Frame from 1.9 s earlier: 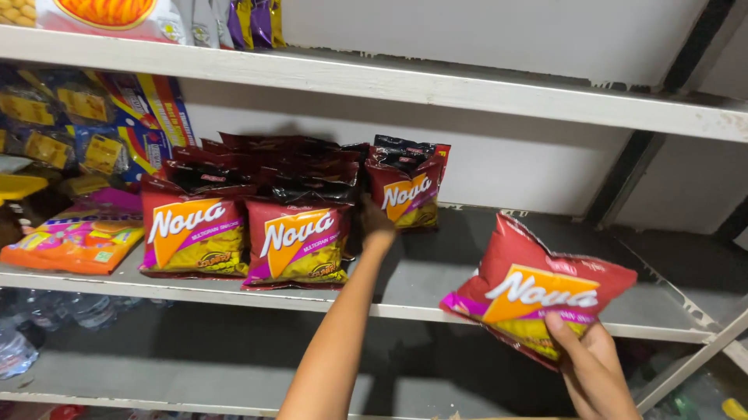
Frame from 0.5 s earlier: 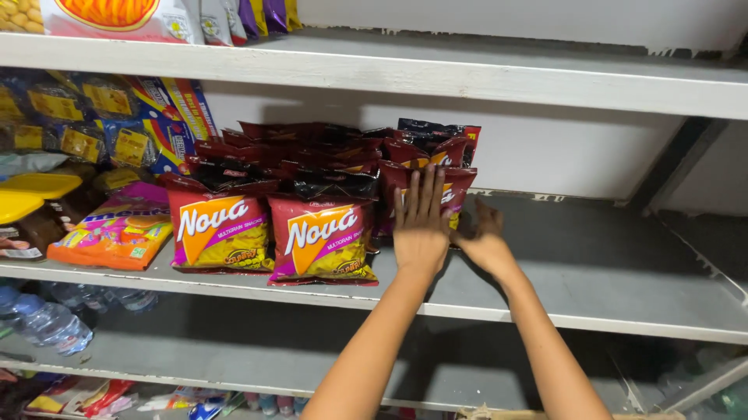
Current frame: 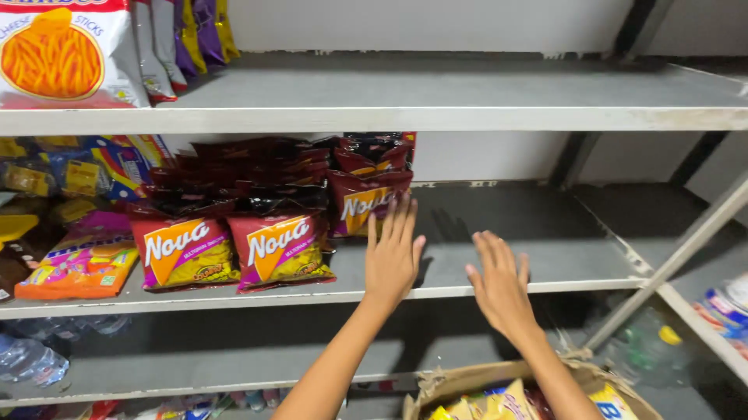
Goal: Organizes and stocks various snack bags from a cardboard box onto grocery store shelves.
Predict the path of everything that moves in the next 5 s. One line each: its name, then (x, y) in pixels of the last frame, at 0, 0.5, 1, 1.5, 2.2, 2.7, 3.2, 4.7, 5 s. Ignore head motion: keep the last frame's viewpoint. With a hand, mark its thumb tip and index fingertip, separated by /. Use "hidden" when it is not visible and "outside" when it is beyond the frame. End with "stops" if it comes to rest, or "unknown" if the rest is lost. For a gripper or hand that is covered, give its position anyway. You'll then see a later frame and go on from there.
black and red Piattos bag: hidden hidden (574, 396) (574, 396) (574, 396) (574, 396) (586, 399) outside outside
left hand: (423, 237)/(411, 200) (424, 315)/(427, 270) (417, 307)/(432, 264) (416, 312)/(427, 268) (416, 308)/(427, 277) (416, 301)/(427, 280) (420, 295)/(429, 282) outside outside
right hand: (469, 271)/(483, 238) (510, 362)/(522, 319) outside outside outside (611, 419)/(631, 407) outside/(602, 413) outside outside

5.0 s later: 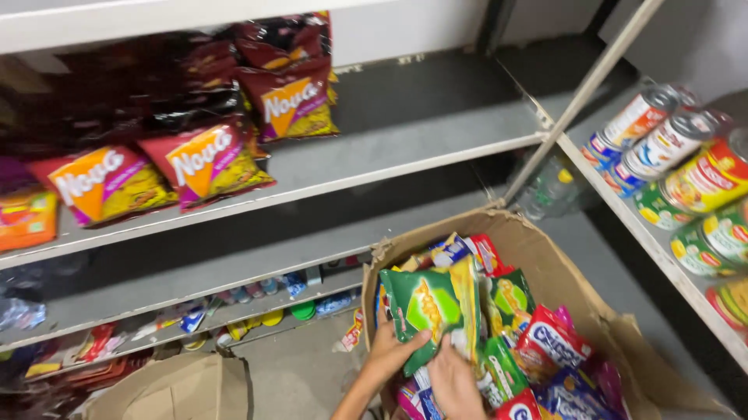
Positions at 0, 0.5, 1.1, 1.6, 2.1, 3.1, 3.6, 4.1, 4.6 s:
black and red Piattos bag: (408, 310) (387, 289) (295, 145) (312, 124) (312, 123) (297, 91) (297, 91) (297, 91) hidden
green Piattos bag: (430, 306) (414, 332) (454, 260) (430, 254) (403, 158) (297, 135) (313, 145) stops
red Chippy bag: (552, 345) (552, 345) (552, 345) (552, 345) (552, 345) (552, 345) (552, 345) (534, 323) (548, 340)
left hand: (428, 337)/(424, 321) (389, 353)/(383, 316) (287, 166)/(284, 144) (292, 168)/(291, 127) (294, 155)/(310, 118) (329, 164)/(315, 119) (329, 185)/(336, 156) (414, 329)/(428, 306) (430, 369)/(435, 349)
right hand: (449, 337)/(436, 322) (428, 347)/(429, 303) (458, 265)/(465, 238) (439, 246)/(448, 215) (405, 184)/(414, 160) (319, 153)/(330, 126) (364, 208)/(376, 168) (527, 326)/(531, 309) outside/(542, 410)

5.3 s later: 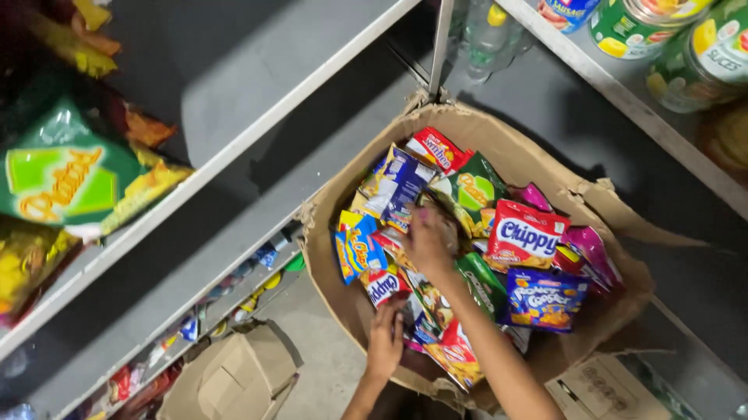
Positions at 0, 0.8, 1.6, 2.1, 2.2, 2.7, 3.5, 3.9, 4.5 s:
green Piattos bag: (473, 192) (473, 192) (473, 192) (457, 177) (460, 184) (409, 223) (385, 304) (356, 311) (348, 320)
yellow Boy Bawang Cornick bag: (395, 187) (418, 198) (351, 261) (363, 281) (364, 284) (357, 269) (353, 255) stops
red Chippy bag: (526, 238) (526, 238) (526, 238) (526, 238) (526, 238) (526, 238) (481, 213) (501, 217) (501, 217)
blue Roller Coaster bag: (543, 300) (543, 300) (543, 300) (543, 300) (543, 300) (543, 300) (543, 300) (527, 297) (374, 196)
magenta snack bag: (430, 222) (450, 242) (432, 228) (440, 238) (440, 238) (440, 238) (440, 238) (440, 238) hidden
left hand: (398, 316)/(401, 305) (372, 238)/(359, 207) (334, 251)/(347, 252) (337, 258)/(357, 261) (337, 256)/(356, 259) (346, 254)/(315, 242) (400, 321)/(386, 305) (369, 327)/(356, 313) (362, 338)/(352, 326)
right hand: (401, 236)/(408, 204) (429, 213)/(422, 184) (440, 241)/(440, 214) (446, 184)/(472, 142) (447, 191)/(464, 147) (412, 230)/(421, 207) (468, 257)/(488, 220) (535, 302)/(546, 265) (490, 268)/(510, 235)

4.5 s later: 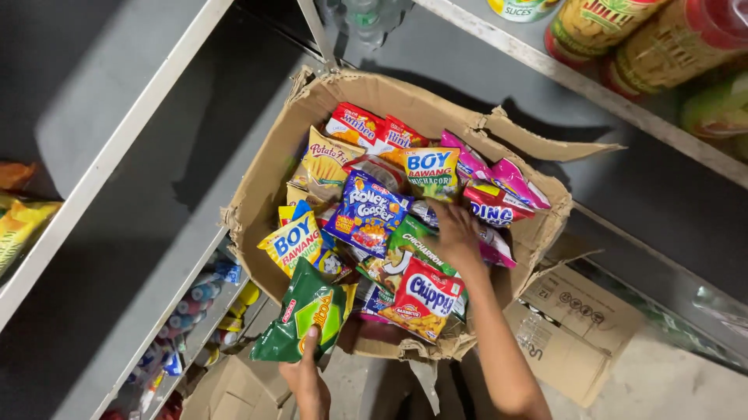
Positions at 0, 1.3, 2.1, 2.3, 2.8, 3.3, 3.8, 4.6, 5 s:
green Piattos bag: (306, 317) (306, 325) (309, 334) (316, 328) (171, 368) outside outside outside outside
green Piattos bag: hidden (437, 266) (395, 349) (385, 378) (269, 392) (158, 137) (17, 25) outside outside
left hand: (313, 330)/(304, 321) (315, 336)/(303, 330) (325, 359)/(329, 342) (358, 391)/(337, 351) (275, 411)/(266, 368) (31, 246)/outside outside outside outside
right hand: (419, 230)/(430, 193) (446, 288)/(451, 239) (432, 297)/(422, 282) (378, 299)/(373, 296) (334, 289)/(303, 231) (240, 156)/(223, 119) (103, 29)/outside (59, 21)/outside (47, 30)/(43, 14)

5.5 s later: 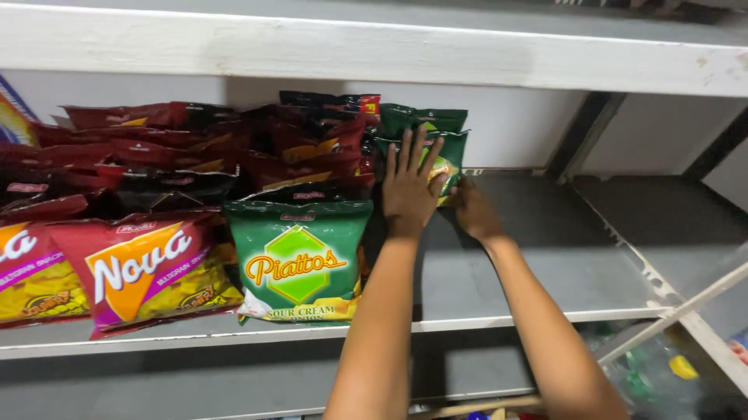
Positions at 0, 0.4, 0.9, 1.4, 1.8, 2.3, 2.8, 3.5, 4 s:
green Piattos bag: (425, 166) (430, 175) (435, 185) stops
left hand: (446, 173)/(440, 135) (455, 208)/(463, 155) (507, 326)/(510, 276) outside outside outside outside outside outside
right hand: (453, 189)/(452, 181) (489, 235)/(502, 205) (543, 369)/(556, 316) outside outside outside outside outside outside

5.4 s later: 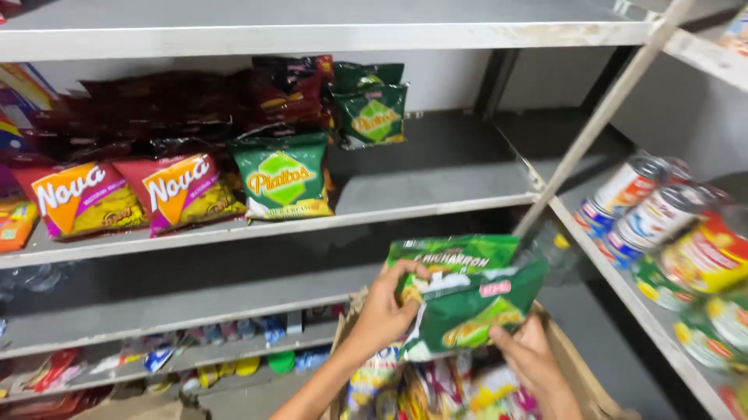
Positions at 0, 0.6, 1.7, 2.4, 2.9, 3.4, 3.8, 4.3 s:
green Piattos bag: (477, 313) (397, 136) (361, 112) (364, 114) hidden hidden hidden hidden
green Mang Juan chicharron bag: (450, 259) (375, 91) (356, 75) (356, 75) hidden hidden hidden hidden
yellow Boy Bawang Cornick bag: (376, 376) (376, 376) (376, 376) (376, 376) (376, 376) (376, 345) (385, 346) (433, 419)
left hand: (412, 301)/(424, 275) (346, 131)/(348, 107) (376, 126)/(381, 91) (393, 174)/(391, 138) (393, 301)/(390, 266) (391, 371)/(351, 338) (387, 361)/(365, 352) outside/(421, 394)
right hand: (493, 331)/(500, 299) (415, 144)/(414, 135) (383, 131)/(390, 119) (417, 178)/(435, 154) (451, 379)/(457, 341) outside outside (440, 383)/(435, 370)

